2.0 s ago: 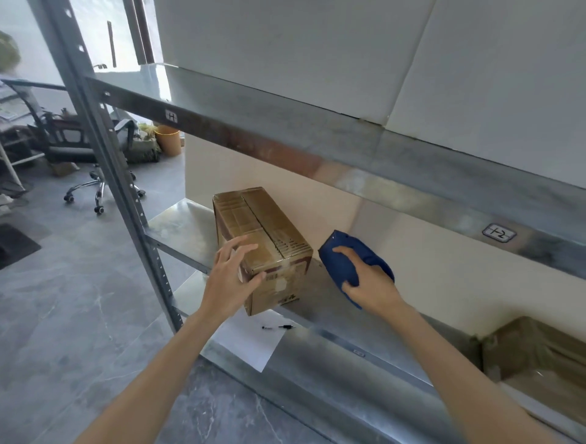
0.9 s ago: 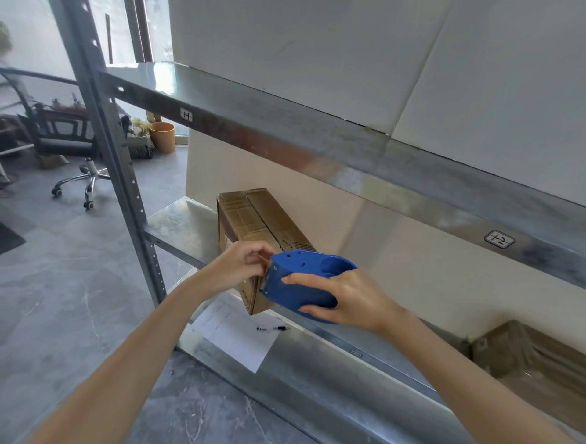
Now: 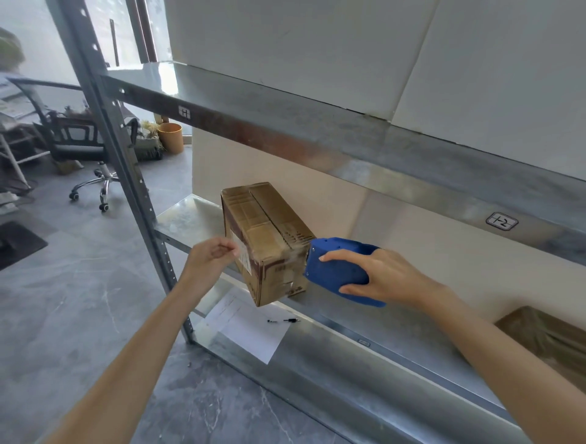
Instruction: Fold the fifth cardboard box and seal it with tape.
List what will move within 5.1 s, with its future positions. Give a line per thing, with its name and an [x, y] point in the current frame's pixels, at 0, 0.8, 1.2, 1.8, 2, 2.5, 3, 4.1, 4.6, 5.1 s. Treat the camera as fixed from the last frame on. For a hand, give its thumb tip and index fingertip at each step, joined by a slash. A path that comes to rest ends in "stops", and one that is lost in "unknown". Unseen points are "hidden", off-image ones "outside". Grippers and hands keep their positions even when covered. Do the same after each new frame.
brown cardboard box with white label: [267, 242] [267, 235] [265, 234] [263, 234] [262, 233] [254, 237] [251, 233] [257, 232] [262, 232] [266, 232]
blue tape dispenser: [343, 269] [344, 273] [339, 271] [333, 267] [332, 266] [310, 265] [308, 257] [325, 248] [334, 275] [342, 276]
left hand: [238, 252]/[239, 251] [253, 254]/[255, 233] [251, 259]/[257, 248] [255, 272]/[255, 246] [270, 268]/[256, 244] [243, 272]/[236, 246] [238, 270]/[232, 246] [243, 269]/[236, 245] [250, 269]/[241, 245] [250, 269]/[241, 246]
right hand: [338, 283]/[323, 254] [337, 287]/[322, 257] [332, 284]/[318, 255] [328, 281]/[314, 254] [324, 278]/[308, 247] [308, 281]/[285, 253] [311, 272]/[288, 245] [308, 264]/[297, 233] [326, 280]/[330, 249] [334, 285]/[334, 252]

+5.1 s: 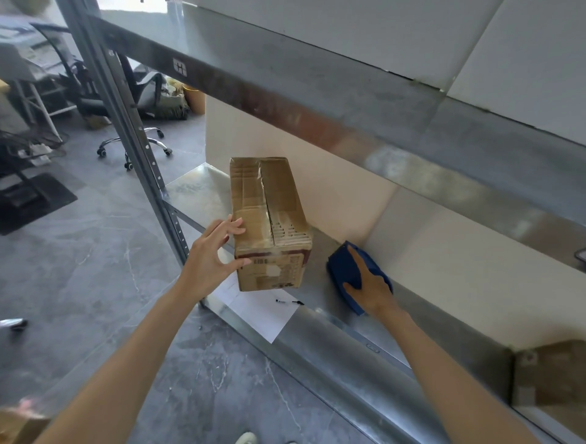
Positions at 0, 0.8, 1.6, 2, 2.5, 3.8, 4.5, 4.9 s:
left hand: [252, 260]/[245, 234] [256, 251]/[246, 231] [245, 236]/[247, 230] [235, 239]/[246, 231] [235, 243]/[246, 231] [259, 250]/[249, 229] [245, 215]/[246, 199] [247, 186]/[249, 168]
right hand: [347, 282]/[352, 246] [281, 249]/[287, 209] [295, 226]/[291, 213] [307, 230]/[293, 220] [312, 237]/[293, 220] [277, 246]/[287, 230] [280, 246]/[283, 223] [282, 244]/[285, 222]

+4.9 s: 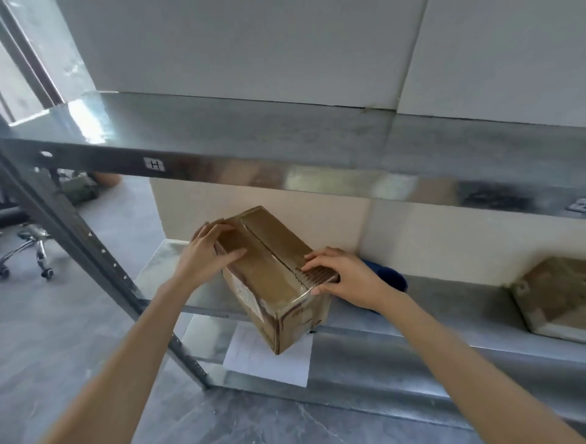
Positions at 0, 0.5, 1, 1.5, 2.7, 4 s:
brown cardboard box with white label: [272, 275] [261, 268] [258, 272] [255, 270] [254, 267] [250, 266]
left hand: [245, 249]/[234, 230] [233, 256]/[213, 240] [240, 269]/[208, 255] [236, 259]/[219, 229] [234, 266]/[225, 237] [235, 276]/[220, 236]
right hand: [309, 291]/[300, 269] [319, 261]/[312, 246] [291, 250]/[300, 231] [284, 256]/[296, 226] [283, 259]/[282, 236] [286, 255]/[294, 232]

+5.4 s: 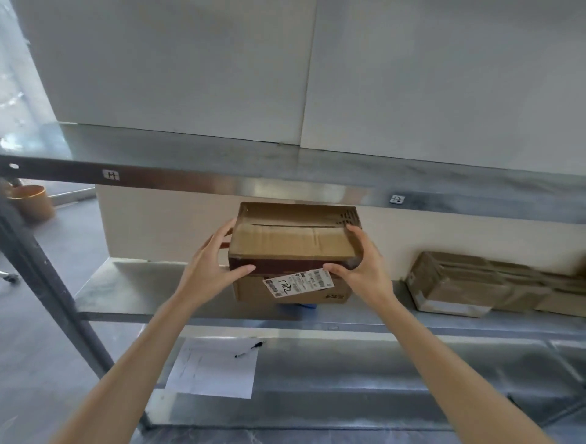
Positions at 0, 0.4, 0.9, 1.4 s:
brown cardboard box with white label: [294, 252] [389, 263] [393, 273] [385, 273]
left hand: [257, 267]/[235, 219] [315, 276]/[297, 240] [334, 269]/[323, 239] [326, 263]/[318, 235]
right hand: [324, 264]/[349, 226] [418, 274]/[441, 238] [419, 282]/[435, 250] [409, 281]/[424, 253]

